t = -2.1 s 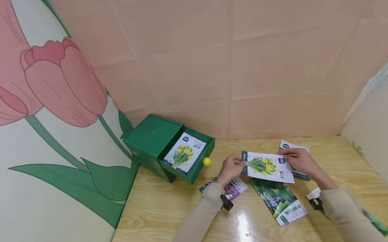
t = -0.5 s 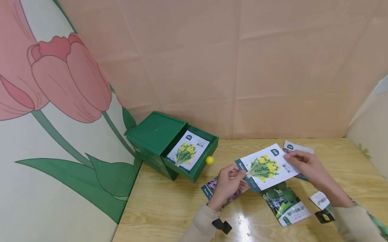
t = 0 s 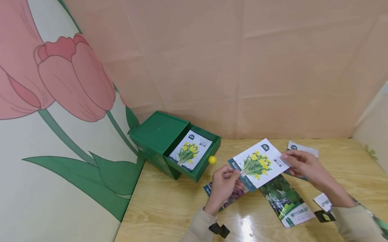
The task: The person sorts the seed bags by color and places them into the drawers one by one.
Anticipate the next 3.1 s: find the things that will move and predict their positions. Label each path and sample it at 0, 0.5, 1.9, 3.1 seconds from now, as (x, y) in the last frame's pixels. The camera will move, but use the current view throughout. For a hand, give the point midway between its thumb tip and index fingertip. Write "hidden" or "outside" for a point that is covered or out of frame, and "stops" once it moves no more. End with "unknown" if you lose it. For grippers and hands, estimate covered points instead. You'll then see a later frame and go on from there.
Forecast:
white seed packet with yellow flowers: (259, 165) (254, 164) (236, 158) (219, 155)
left hand: (247, 173) (243, 174) (226, 173) (211, 170)
right hand: (289, 158) (285, 159) (269, 149) (252, 146)

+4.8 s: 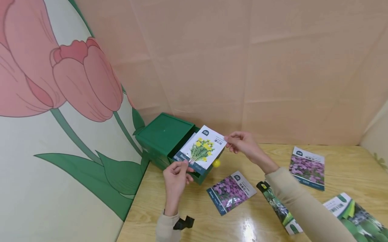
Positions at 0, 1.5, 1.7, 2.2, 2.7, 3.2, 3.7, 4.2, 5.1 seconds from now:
left hand: (196, 163) (189, 161) (189, 161) (188, 162) (179, 155) (173, 147) (173, 152) stops
right hand: (232, 140) (227, 139) (227, 139) (226, 138) (228, 139) (225, 154) (220, 163) stops

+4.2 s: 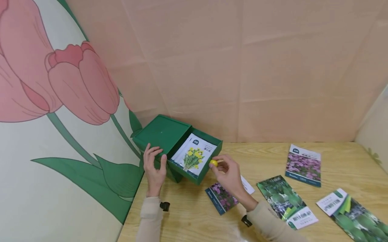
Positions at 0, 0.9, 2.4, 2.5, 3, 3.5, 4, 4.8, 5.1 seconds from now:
green drawer with yellow knob: (198, 157) (197, 156) (195, 155) (195, 155) (195, 155) (194, 154) (193, 153) (191, 152) (190, 151)
right hand: (217, 163) (216, 162) (214, 160) (213, 160) (213, 160) (211, 159) (210, 159) (207, 156) (206, 155)

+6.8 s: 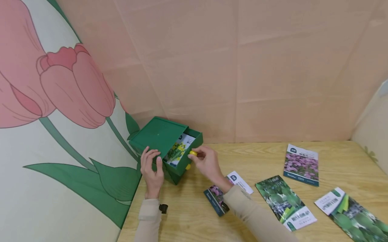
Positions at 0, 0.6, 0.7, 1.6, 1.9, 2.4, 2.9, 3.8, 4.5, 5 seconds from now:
green drawer with yellow knob: (184, 152) (182, 151) (182, 151) (178, 149) (178, 148) stops
right hand: (197, 154) (193, 153) (192, 153) (187, 150) (186, 150) (185, 149) (183, 149) (183, 148) (187, 149) (190, 156)

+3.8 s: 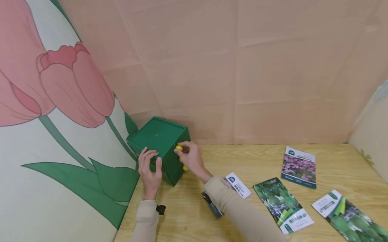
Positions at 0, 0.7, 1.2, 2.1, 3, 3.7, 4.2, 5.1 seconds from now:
green drawer with yellow knob: (176, 161) (176, 161) (176, 161) (181, 153) (183, 154) (186, 157) (189, 157) (191, 158)
right hand: (183, 148) (186, 150) (189, 157) (189, 159) (191, 159) (194, 161) (196, 162) (200, 164)

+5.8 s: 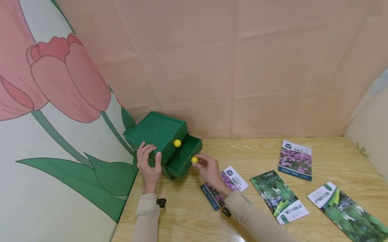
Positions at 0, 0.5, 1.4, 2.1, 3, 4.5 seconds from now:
right hand: (200, 160) (203, 162) (207, 164) (209, 166) (212, 168) (215, 170)

